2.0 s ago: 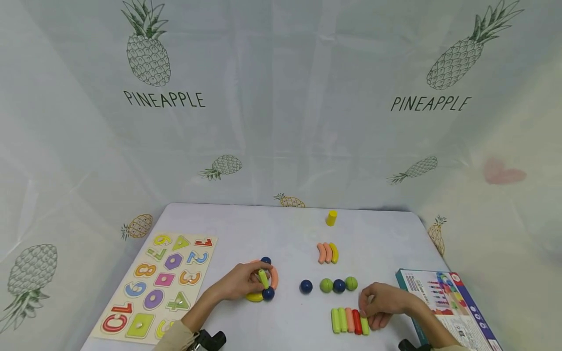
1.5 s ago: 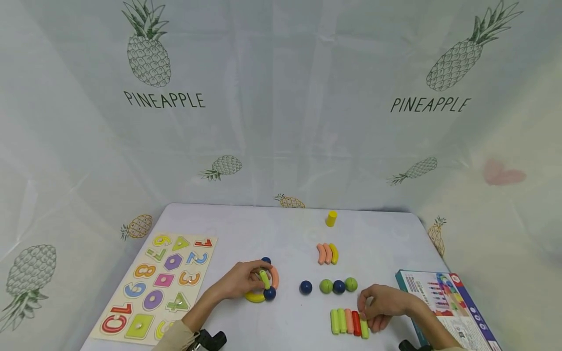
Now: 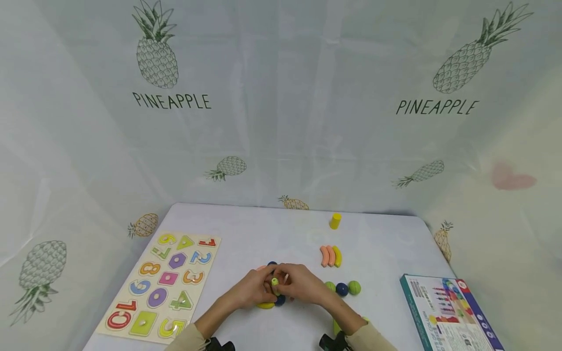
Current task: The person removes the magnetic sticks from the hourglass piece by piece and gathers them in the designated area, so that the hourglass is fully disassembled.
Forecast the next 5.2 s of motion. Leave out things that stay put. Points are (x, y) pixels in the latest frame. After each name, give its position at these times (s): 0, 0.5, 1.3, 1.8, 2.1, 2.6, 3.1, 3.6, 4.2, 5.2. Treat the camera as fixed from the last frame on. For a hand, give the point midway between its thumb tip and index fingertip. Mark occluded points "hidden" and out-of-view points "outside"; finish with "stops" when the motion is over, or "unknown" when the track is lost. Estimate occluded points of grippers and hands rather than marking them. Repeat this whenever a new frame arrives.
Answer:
light green straight magnetic stick: (275, 286) (278, 287) (341, 298) (379, 321) (374, 327) stops
yellow curved magnetic stick: (266, 305) (266, 305) (266, 305) (266, 305) (266, 305) (266, 305) (265, 303) (258, 295) (254, 284) (258, 285)
pink curved magnetic stick: hidden hidden (259, 267) (259, 267) (259, 267) (259, 267) (259, 267) (257, 263) (259, 254) (262, 253)
dark blue magnetic ball: (280, 300) (280, 300) (280, 300) (280, 300) (280, 300) (280, 300) (277, 294) (269, 294) (264, 285) (268, 285)
dark blue magnetic ball: (272, 265) (272, 265) (272, 265) (272, 265) (272, 265) (272, 265) (272, 265) (270, 264) (274, 257) (276, 254)
left hand: (280, 291) (279, 291) (278, 292) (278, 291) (279, 295) (280, 297) (280, 301) (272, 299) (265, 287) (272, 291)
right hand: (275, 291) (278, 290) (341, 297) (378, 321) (373, 324) (370, 326) (360, 309) (300, 290) (272, 284) (279, 273)

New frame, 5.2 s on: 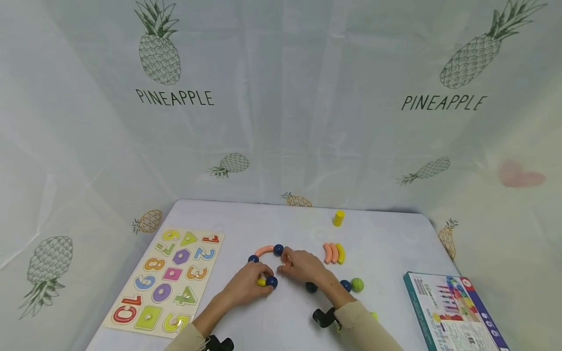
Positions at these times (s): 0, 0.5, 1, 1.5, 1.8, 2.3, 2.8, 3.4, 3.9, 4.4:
pink curved magnetic stick: (280, 269) (297, 257) (313, 245) (329, 234) (348, 247) (347, 251) stops
yellow curved magnetic stick: (261, 282) (260, 283) (260, 283) (262, 282) (262, 281) (257, 274) (258, 275) (271, 282) (276, 283) (271, 283)
dark blue magnetic ball: (271, 282) (271, 283) (271, 283) (271, 282) (272, 282) (272, 282) (270, 282) (285, 279) (289, 276) (294, 277)
dark blue magnetic ball: (253, 259) (253, 259) (253, 259) (253, 259) (253, 259) (256, 258) (255, 257) (259, 267) (261, 272) (257, 272)
left hand: (274, 287) (274, 288) (274, 288) (274, 287) (275, 287) (268, 279) (263, 276) (267, 276) (270, 283) (265, 285)
right hand: (282, 270) (284, 258) (287, 258) (324, 240) (351, 245) (348, 249) (341, 241) (283, 280) (283, 285) (289, 285)

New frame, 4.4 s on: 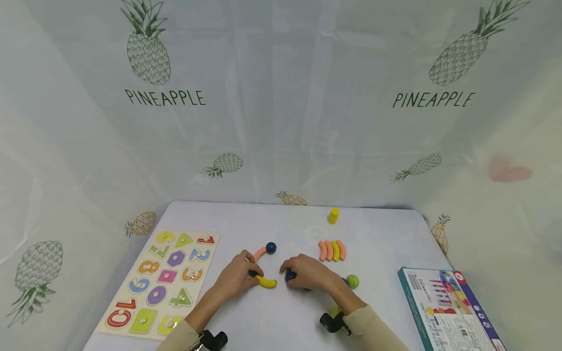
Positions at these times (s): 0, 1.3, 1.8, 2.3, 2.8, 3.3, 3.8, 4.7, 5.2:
yellow curved magnetic stick: (267, 283) (279, 273) (283, 269) (282, 261) (287, 255) (337, 242) (349, 249) stops
pink curved magnetic stick: (259, 253) (263, 250) (263, 248) (264, 248) (264, 249) (263, 250) (265, 251) (276, 252) (282, 252)
dark blue magnetic ball: (270, 248) (270, 242) (268, 240) (269, 241) (270, 241) (274, 244) (277, 248) (285, 264) (288, 269)
dark blue magnetic ball: (253, 272) (266, 267) (270, 266) (271, 266) (271, 266) (260, 266) (256, 265) (262, 251) (271, 248)
left hand: (261, 284) (270, 272) (274, 271) (275, 271) (274, 272) (263, 271) (261, 271) (265, 258) (276, 255)
right hand: (285, 284) (286, 274) (294, 270) (288, 259) (288, 251) (336, 235) (350, 245) (303, 249) (284, 257)

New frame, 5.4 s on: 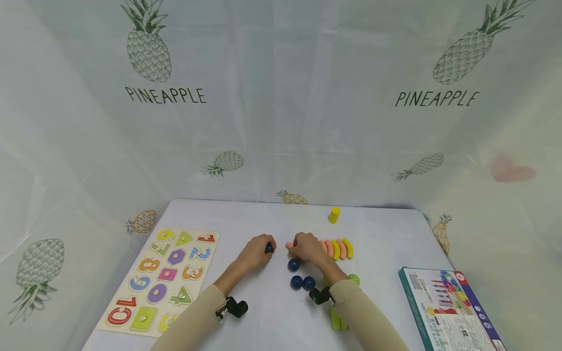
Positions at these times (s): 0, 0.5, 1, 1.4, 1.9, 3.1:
pink curved magnetic stick: (290, 247) (296, 256) (294, 256) (292, 257) (293, 255) (340, 234)
dark blue magnetic ball: (293, 264) (286, 263) (282, 259) (283, 259) (283, 260) (291, 268)
dark blue magnetic ball: (269, 249) (273, 272) (282, 279) stops
left hand: (274, 255) (280, 278) (289, 286) (287, 271) (284, 260) (297, 264)
right hand: (292, 254) (298, 252) (296, 254) (295, 254) (294, 253) (341, 236)

